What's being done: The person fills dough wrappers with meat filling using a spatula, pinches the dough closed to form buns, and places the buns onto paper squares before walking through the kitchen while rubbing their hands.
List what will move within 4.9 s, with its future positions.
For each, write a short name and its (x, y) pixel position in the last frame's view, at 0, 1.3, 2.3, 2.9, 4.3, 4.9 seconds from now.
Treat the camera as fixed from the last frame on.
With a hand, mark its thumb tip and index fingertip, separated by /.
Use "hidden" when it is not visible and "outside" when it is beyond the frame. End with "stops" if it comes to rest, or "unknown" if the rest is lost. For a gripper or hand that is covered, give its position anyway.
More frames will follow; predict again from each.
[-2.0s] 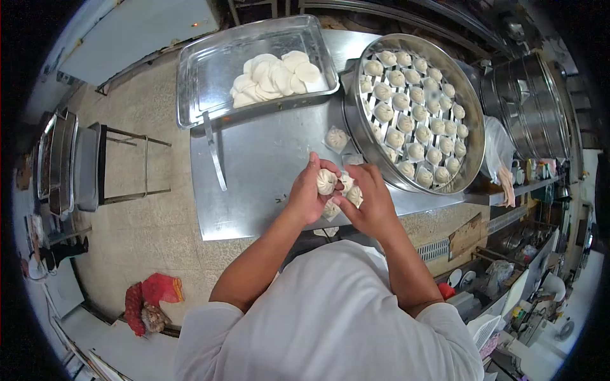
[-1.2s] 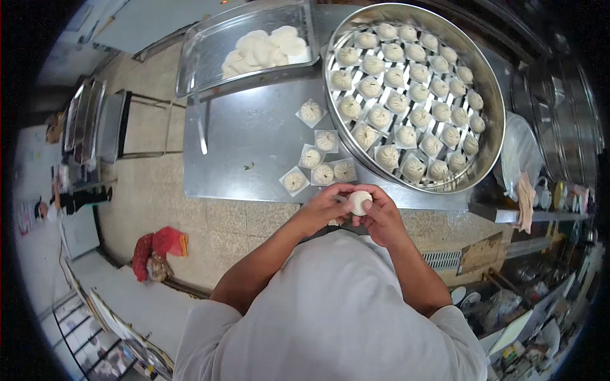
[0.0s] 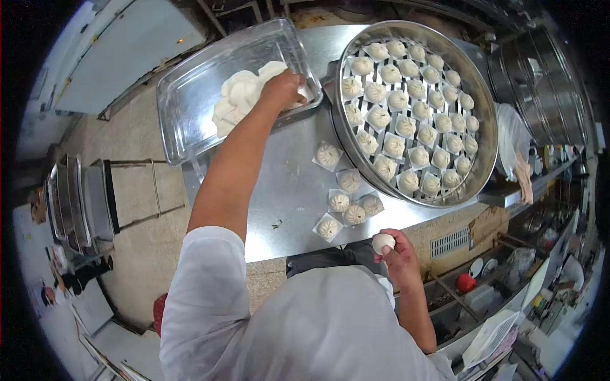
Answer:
pleated white bun: (383, 244) (369, 235) (393, 240) (391, 218) hidden hidden
white paper square: (304, 93) (338, 193) (384, 237) (391, 224) hidden hidden
left hand: (303, 101)/(301, 84) (328, 186)/(333, 179) (379, 233)/(385, 225) (385, 233)/(383, 223) outside outside
right hand: (383, 246)/(382, 232) (370, 240)/(368, 220) (392, 249)/(395, 234) (399, 229)/(395, 209) outside/(248, 380) outside

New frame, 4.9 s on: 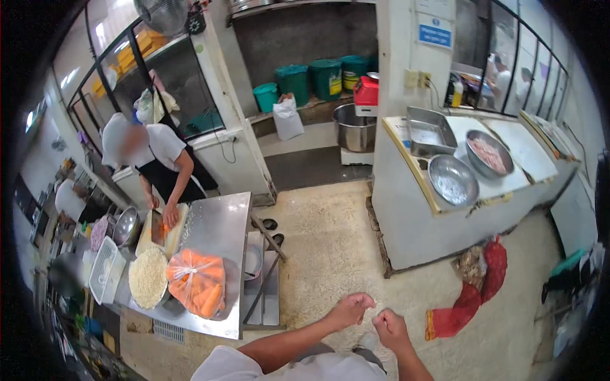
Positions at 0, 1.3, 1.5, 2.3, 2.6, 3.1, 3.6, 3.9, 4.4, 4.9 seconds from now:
left hand: (369, 302)/(371, 309) (301, 111)/(304, 117) (292, 95)/(301, 98) (315, 69)/(325, 78) (326, 71)/(330, 81) (334, 68)/(338, 78) (318, 66)/(320, 72) (314, 63)/(315, 66) (313, 59)/(314, 63) (309, 55)/(317, 60)
right hand: (375, 320)/(379, 322) (312, 113)/(319, 117) (306, 93)/(311, 99) (317, 75)/(325, 74) (327, 81)/(334, 78) (332, 75)/(340, 74) (314, 70)/(319, 72) (315, 71)/(320, 68) (314, 68)/(318, 64) (319, 60)/(318, 64)

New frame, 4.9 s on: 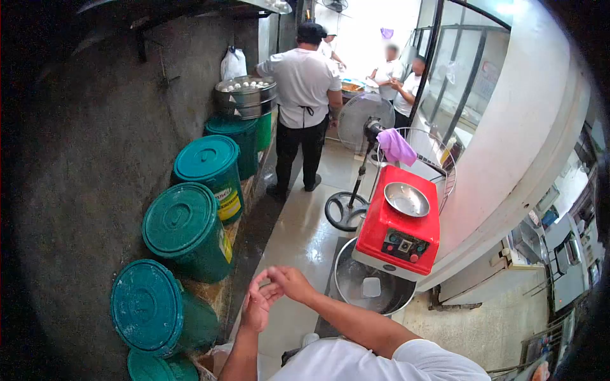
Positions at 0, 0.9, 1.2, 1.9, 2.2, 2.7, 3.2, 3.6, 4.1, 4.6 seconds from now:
left hand: (250, 292)/(267, 272) (256, 288)/(270, 261) (263, 285)/(265, 273) (237, 269)/(251, 262) (243, 277)/(262, 268) (263, 287)/(273, 276) (246, 272)/(254, 274) (232, 273)/(246, 275) (222, 281)/(236, 284) (229, 273)/(244, 268)
right hand: (272, 270)/(269, 278) (280, 244)/(269, 248) (277, 251)/(276, 262) (269, 270)/(275, 279) (267, 280)/(278, 289) (287, 250)/(288, 249) (270, 282)/(275, 284) (265, 291)/(272, 292) (262, 292)/(267, 296) (269, 285)/(274, 286)

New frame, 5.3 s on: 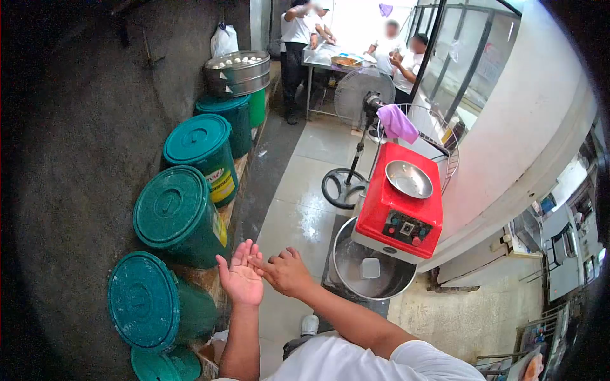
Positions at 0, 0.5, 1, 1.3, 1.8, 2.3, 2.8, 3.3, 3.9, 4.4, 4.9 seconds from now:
left hand: (215, 257)/(243, 245) (221, 267)/(238, 261) (225, 265)/(241, 261) (225, 267)/(242, 261) (220, 269)/(241, 264) (206, 274)/(233, 266) (208, 255)/(234, 247) (213, 271)/(234, 249) (199, 266)/(227, 264) (213, 283)/(225, 239) (183, 275)/(197, 232)
right hand: (262, 273)/(253, 260) (267, 256)/(271, 256) (264, 269)/(270, 270) (264, 272)/(268, 273) (264, 271)/(268, 271) (257, 284)/(263, 284) (259, 279)/(264, 280) (253, 285)/(249, 274) (254, 263)/(259, 273) (243, 255)/(244, 240) (227, 265)/(229, 242)

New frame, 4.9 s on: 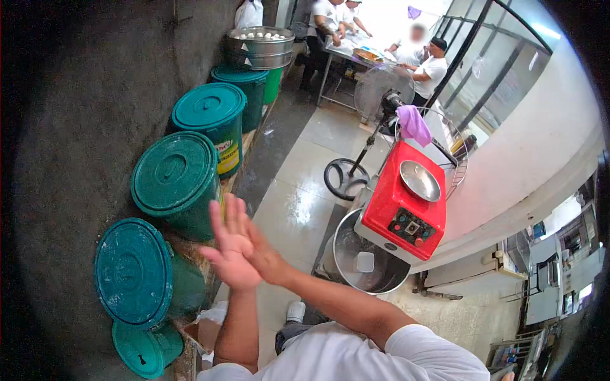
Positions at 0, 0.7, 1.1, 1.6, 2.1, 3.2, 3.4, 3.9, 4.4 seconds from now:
left hand: (198, 252)/(217, 203) (263, 273)/(287, 232) (261, 265)/(267, 208) (228, 259)/(244, 277) (238, 249)/(269, 263) (234, 256)/(257, 252) (244, 256)/(264, 253) (248, 259)/(272, 263) (252, 257)/(276, 257)
right hand: (244, 244)/(249, 218) (275, 229)/(258, 231) (268, 236)/(263, 209) (278, 242)/(280, 253) (272, 262)/(280, 262) (277, 259)/(285, 258) (275, 260)/(280, 255) (278, 271)/(276, 264) (272, 264)/(274, 257)

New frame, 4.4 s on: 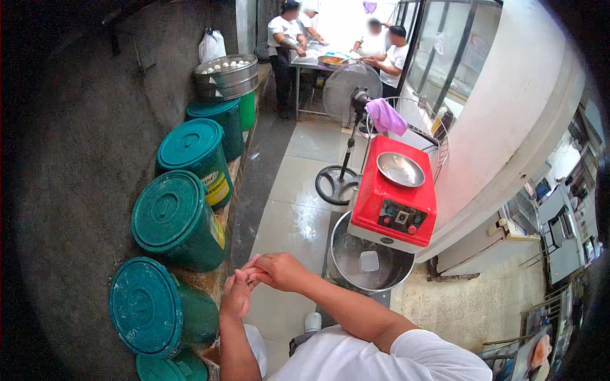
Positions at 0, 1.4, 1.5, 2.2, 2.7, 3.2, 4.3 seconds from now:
left hand: (234, 270)/(259, 268) (232, 279)/(256, 274) (228, 272)/(256, 272) (231, 270)/(252, 274) (187, 210)/(204, 226) (212, 253)/(246, 229) (195, 174)/(209, 179)
right hand: (255, 275)/(257, 268) (252, 281)/(254, 274) (252, 279)/(254, 273) (263, 277)/(265, 271) (261, 256)/(266, 259) (260, 241)/(257, 230) (245, 178)/(245, 184)

